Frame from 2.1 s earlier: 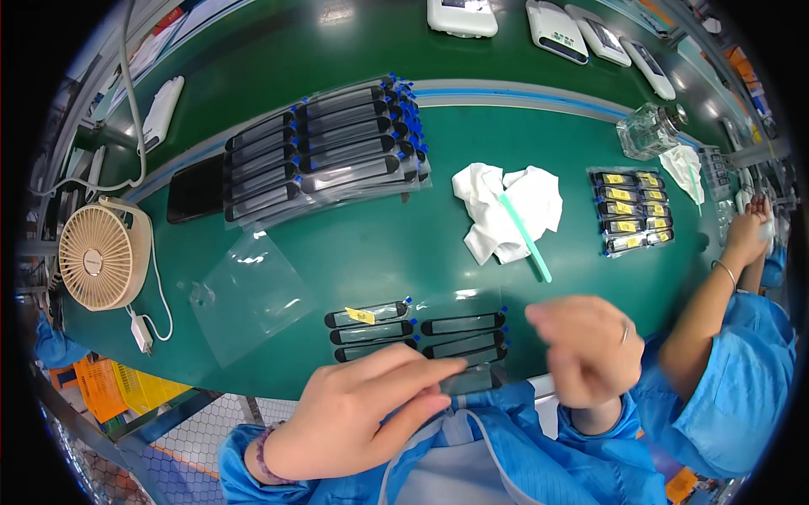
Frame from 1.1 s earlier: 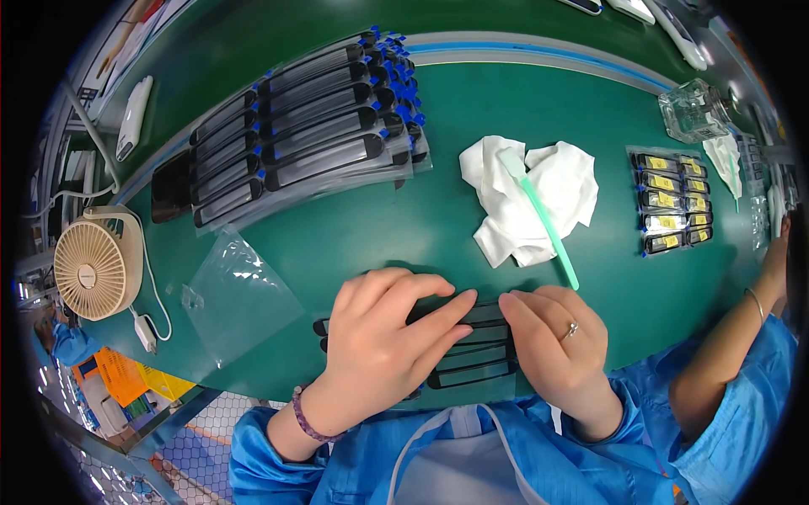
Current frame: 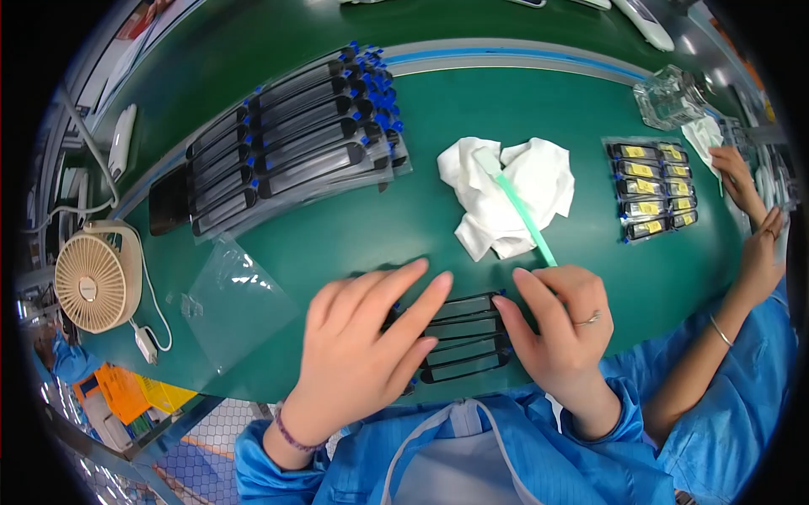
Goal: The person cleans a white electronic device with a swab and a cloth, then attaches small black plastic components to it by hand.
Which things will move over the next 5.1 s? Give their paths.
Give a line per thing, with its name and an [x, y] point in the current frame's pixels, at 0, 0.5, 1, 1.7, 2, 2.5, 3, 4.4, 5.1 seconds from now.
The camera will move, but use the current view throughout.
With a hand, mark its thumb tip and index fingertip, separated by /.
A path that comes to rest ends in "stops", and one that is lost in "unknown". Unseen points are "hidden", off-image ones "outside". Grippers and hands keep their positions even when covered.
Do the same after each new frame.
clear sheet of black components with yellow label: [423, 343] [409, 338] [407, 342] [660, 193] stops
white handheld device: outside outside outside outside outside outside [469, 16] hidden [270, 381]
black oblong component with blue tab: [465, 306] [465, 306] [465, 306] [711, 176] hidden hidden hidden hidden hidden
left hand: [420, 342]/[439, 294] [419, 407]/[413, 355] [394, 403]/[407, 373] [383, 379]/[363, 342] [377, 401]/[382, 351] [361, 2]/outside [451, 165]/[419, 25] [250, 408]/[252, 369] [231, 397]/[226, 384]
right hand: [517, 306]/[525, 282] [493, 388]/[497, 361] [493, 402]/[506, 394] [718, 220]/[718, 192] [688, 201]/[715, 184] [533, 333]/[558, 301] [582, 313]/[579, 257] [330, 447]/[268, 414] [308, 432]/[258, 402]

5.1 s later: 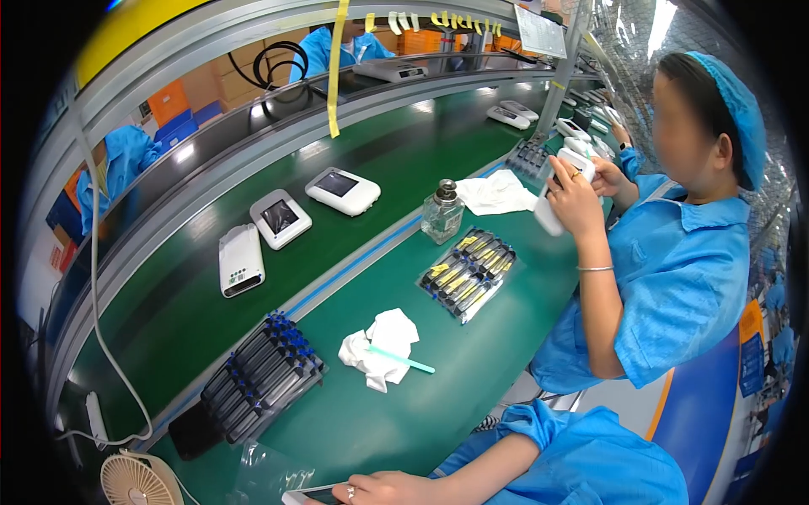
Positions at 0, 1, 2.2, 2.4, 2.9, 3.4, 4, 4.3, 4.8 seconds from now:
white handheld device: [312, 497] [397, 466] [361, 480] [337, 468] [345, 477] [358, 449] [357, 439] stops
left hand: outside [274, 497]/outside [384, 503]/[332, 475] [366, 489]/[307, 462] [374, 497]/[323, 469] [375, 479]/[368, 473] [247, 354]/[232, 347] [250, 351]/[238, 346] [256, 355]/[246, 340]
right hand: outside [426, 497]/[386, 434] [401, 481]/[374, 437] [410, 378]/[406, 362] [429, 366]/[409, 354] [410, 368]/[396, 347] [273, 354]/[267, 308] [278, 359]/[273, 304] [276, 361]/[269, 304]

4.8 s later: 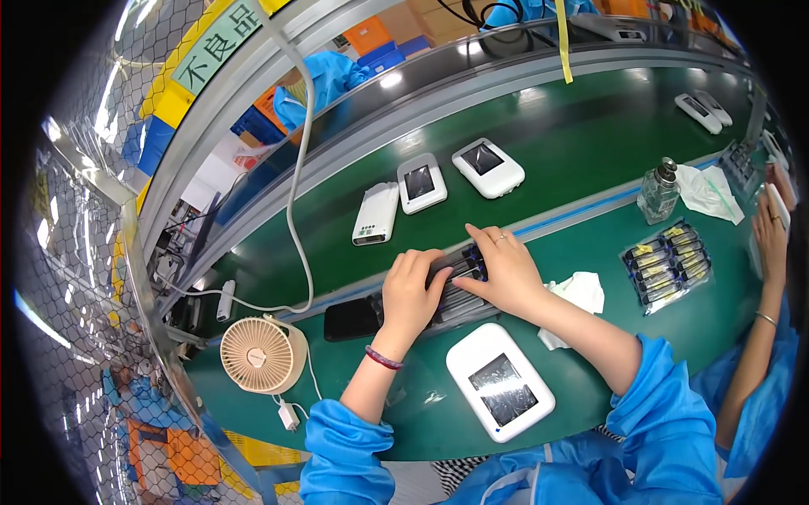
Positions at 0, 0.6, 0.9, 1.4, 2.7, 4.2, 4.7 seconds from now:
white handheld device: [499, 381] [499, 381] [499, 381] [499, 381] [507, 397] [499, 391] [505, 394]
black oblong component with blue tab: hidden [459, 257] [461, 254] [499, 362] [532, 407] [508, 398] [516, 406]
left hand: [444, 270]/[440, 254] [443, 261]/[435, 268] [446, 259]/[440, 270] [456, 281]/[447, 276] [497, 427]/[481, 409] [493, 420]/[457, 394] [482, 426]/[460, 395]
right hand: [462, 282]/[473, 228] [464, 274]/[471, 260] [467, 268]/[478, 261] [534, 355]/[541, 361] [562, 396]/[562, 384] [494, 473]/[493, 469] [541, 410]/[544, 383]

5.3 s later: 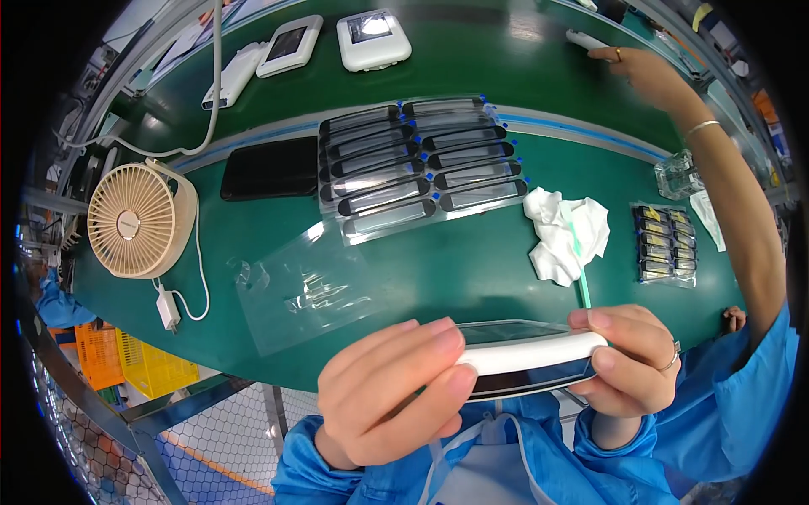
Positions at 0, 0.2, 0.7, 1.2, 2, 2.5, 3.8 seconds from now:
white handheld device: [525, 359] [510, 363] [522, 363] [513, 352] [399, 49] stops
white handheld device: [289, 45] [289, 45] [289, 45] [289, 45] [289, 45] [263, 32] [562, 329]
black oblong component with blue tab: [528, 377] [513, 385] [557, 390] [526, 368] [408, 70] stops
left hand: [471, 423]/[464, 363] [472, 428]/[424, 383] [511, 430]/[531, 390] [484, 380]/[527, 370] [374, 45]/[356, 46] [235, 86]/[227, 80] [498, 390]/[438, 396]
right hand: [553, 381]/[585, 359] [549, 389]/[585, 361] [536, 400]/[613, 379] [554, 390]/[591, 367] [574, 320]/[585, 288] [550, 339]/[567, 307] [594, 346]/[626, 334]

